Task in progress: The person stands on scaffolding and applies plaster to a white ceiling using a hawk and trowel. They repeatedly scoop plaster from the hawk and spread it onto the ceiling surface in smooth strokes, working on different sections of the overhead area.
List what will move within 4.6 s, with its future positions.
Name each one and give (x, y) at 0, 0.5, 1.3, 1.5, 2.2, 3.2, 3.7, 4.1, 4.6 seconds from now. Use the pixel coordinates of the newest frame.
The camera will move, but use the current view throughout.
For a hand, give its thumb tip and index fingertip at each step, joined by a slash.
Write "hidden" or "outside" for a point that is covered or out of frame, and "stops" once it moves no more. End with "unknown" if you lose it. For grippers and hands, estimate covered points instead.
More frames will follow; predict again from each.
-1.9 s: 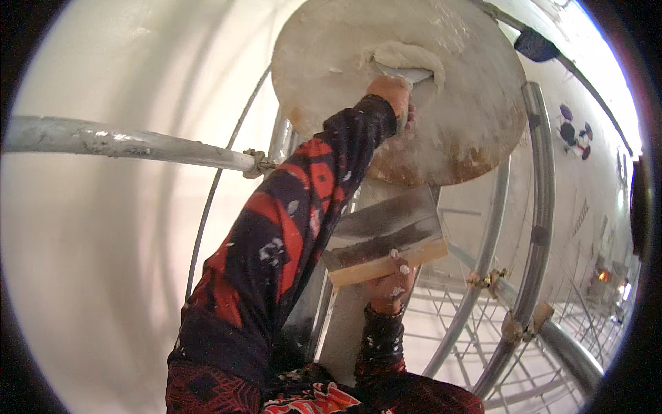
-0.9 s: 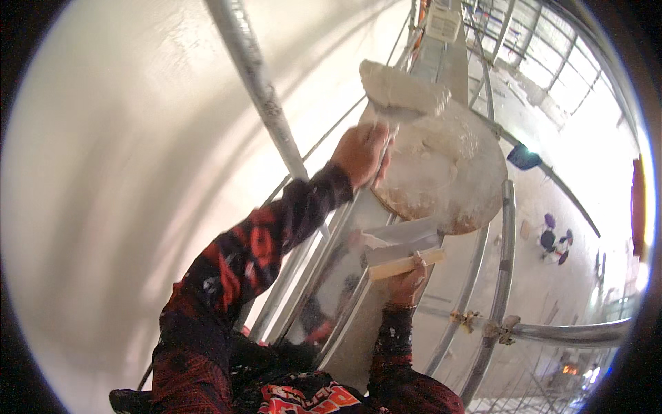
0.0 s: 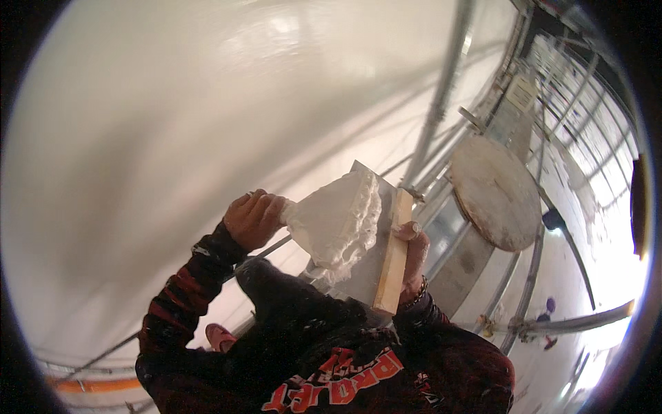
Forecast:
metal putty knife: (323, 219) (112, 310) outside outside hidden (111, 304) (121, 307) (124, 300) (118, 296)
wide wooden-handled plastering blade: (364, 240) (276, 237) (160, 250) (142, 256) (146, 293) hidden hidden hidden (130, 248)
left hand: (279, 216)/(280, 197) (123, 331)/(110, 328) outside outside (223, 411)/(223, 413) (116, 323)/(111, 323) (125, 325)/(121, 322) (129, 325)/(125, 325) (125, 324)/(120, 319)
right hand: (401, 230)/(386, 213) (285, 224)/(284, 220) (159, 260)/(162, 238) (143, 268)/(147, 249) (156, 294)/(155, 279) unknown

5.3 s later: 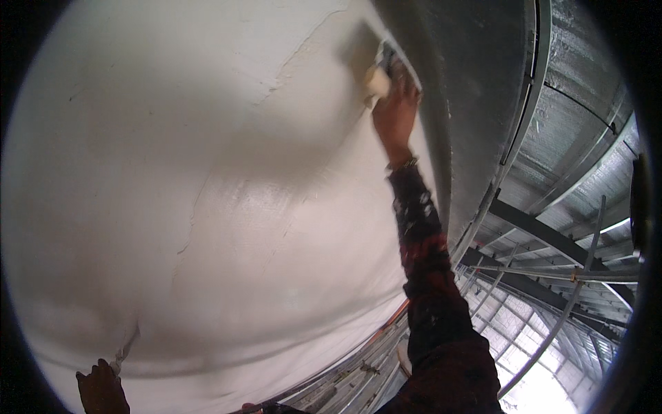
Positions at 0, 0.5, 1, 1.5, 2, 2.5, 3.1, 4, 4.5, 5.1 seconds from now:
metal putty knife: (127, 345) (125, 349) (122, 343) (112, 333) (269, 378) (290, 374) (278, 376) (81, 344) (74, 336) (79, 337)
wide wooden-handled plastering blade: (388, 72) (411, 27) (237, 287) (243, 364) (323, 321) (360, 368) (294, 374) (178, 354) (225, 318) (192, 309)
left hand: (113, 384)/(96, 363) (114, 384)/(100, 366) (113, 384)/(102, 370) (113, 375)/(98, 358) (253, 403)/outside (283, 393)/outside (247, 398)/(249, 369) (83, 376)/(69, 358) (76, 369)/(62, 353) (79, 369)/(63, 354)
right hand: (386, 96)/(397, 64) (405, 55)/(413, 37) (248, 305)/(244, 278) (249, 383)/(232, 353) (337, 356)/(326, 340) (364, 386)/(373, 372) (307, 358)/(282, 363) (166, 360)/(175, 348) (204, 331)/(220, 315) (179, 312)/(188, 303)

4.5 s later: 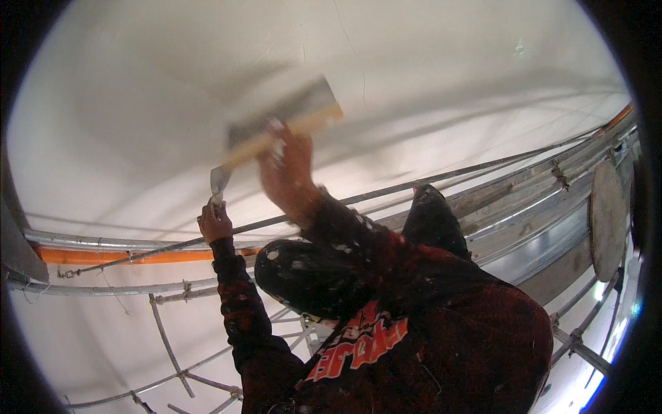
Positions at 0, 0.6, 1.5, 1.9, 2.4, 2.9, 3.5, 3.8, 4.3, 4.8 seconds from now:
metal putty knife: (218, 182) (221, 181) (225, 164) (223, 177) (222, 178) (223, 180) (220, 188) (218, 183) (219, 182) (221, 171)
wide wooden-handled plastering blade: (283, 122) (296, 111) (321, 142) (340, 92) (350, 155) (356, 102) (312, 170) (306, 164) (356, 121) (472, 146)
left hand: (222, 203)/(212, 199) (222, 203)/(212, 199) (223, 199)/(212, 197) (223, 200)/(213, 196) (222, 201)/(212, 198) (222, 202)/(213, 199) (221, 210)/(211, 206) (220, 206)/(210, 202) (217, 205)/(209, 201) (226, 197)/(229, 200)
right hand: (261, 144)/(268, 125) (281, 121)/(291, 107) (316, 150)/(311, 147) (330, 112)/(341, 99) (335, 167)/(344, 154) (339, 116)/(359, 101) (301, 174)/(306, 171) (289, 170)/(299, 160) (350, 117)/(357, 116) (481, 175)/(473, 168)

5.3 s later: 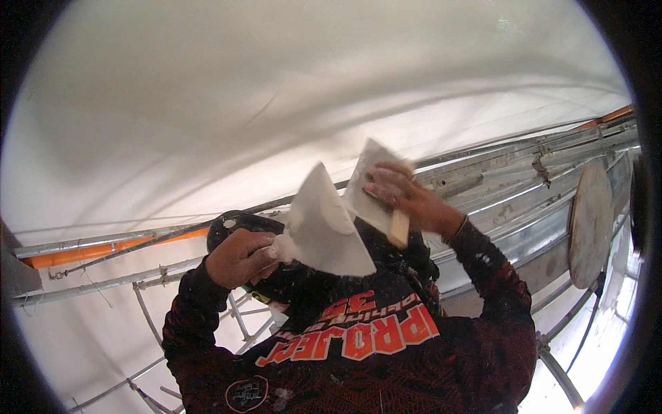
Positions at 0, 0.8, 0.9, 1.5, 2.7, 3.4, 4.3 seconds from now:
metal putty knife: (319, 230) (196, 184) (197, 187) (190, 200) (174, 196) (284, 238) (201, 182)
wide wooden-handled plastering blade: (380, 188) (348, 150) (346, 151) (326, 113) (357, 144) (388, 190) (380, 79)
left hand: (277, 249)/(276, 258) (213, 207)/(199, 205) (213, 207)/(199, 206) (206, 219)/(197, 221) (200, 215)/(196, 217) (258, 267)/(262, 267) (203, 207)/(184, 196)
right hand: (386, 222)/(367, 193) (371, 152)/(358, 146) (361, 148)/(353, 142) (319, 126)/(331, 114) (363, 159)/(375, 141) (389, 218)/(378, 189) (452, 122)/(434, 96)

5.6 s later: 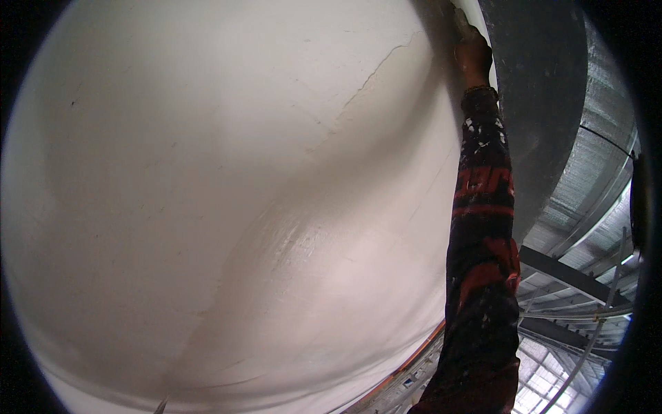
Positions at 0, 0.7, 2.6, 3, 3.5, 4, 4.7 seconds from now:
metal putty knife: (160, 407) outside hidden outside (135, 392) outside outside
wide wooden-handled plastering blade: (457, 19) (367, 145) (466, 97) (330, 305) (281, 410) outside outside
right hand: (462, 41)/(466, 26) (375, 187)/(388, 140) (461, 110)/(469, 94) (329, 321)/(334, 294) outside/(279, 400) outside outside

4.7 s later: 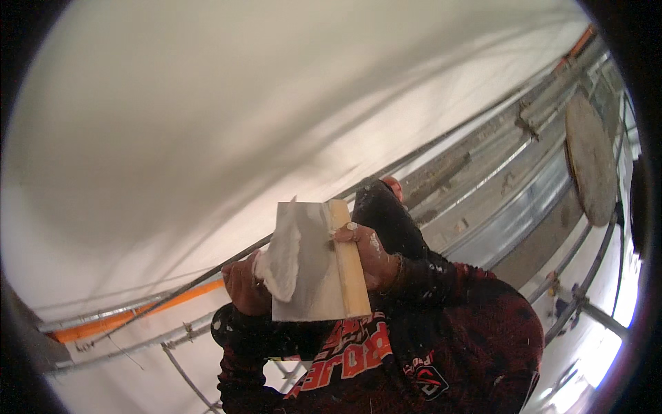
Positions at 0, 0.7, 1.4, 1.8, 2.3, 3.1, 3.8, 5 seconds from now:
metal putty knife: (287, 207) (310, 183) (315, 174) (317, 169) (324, 168) (323, 167) (317, 150) (321, 156)
wide wooden-handled plastering blade: (319, 261) (428, 182) (393, 139) (359, 120) (387, 139) (372, 153) (354, 165) (427, 170)
left hand: (266, 257)/(255, 242) (301, 205)/(293, 185) unknown
right hand: (345, 223)/(328, 226) (423, 195)/(429, 185) (379, 141)/(383, 136) (349, 134)/(362, 118) (386, 136)/(388, 138) (372, 157)/(374, 149) (366, 173)/(359, 166) (438, 182)/(433, 173)

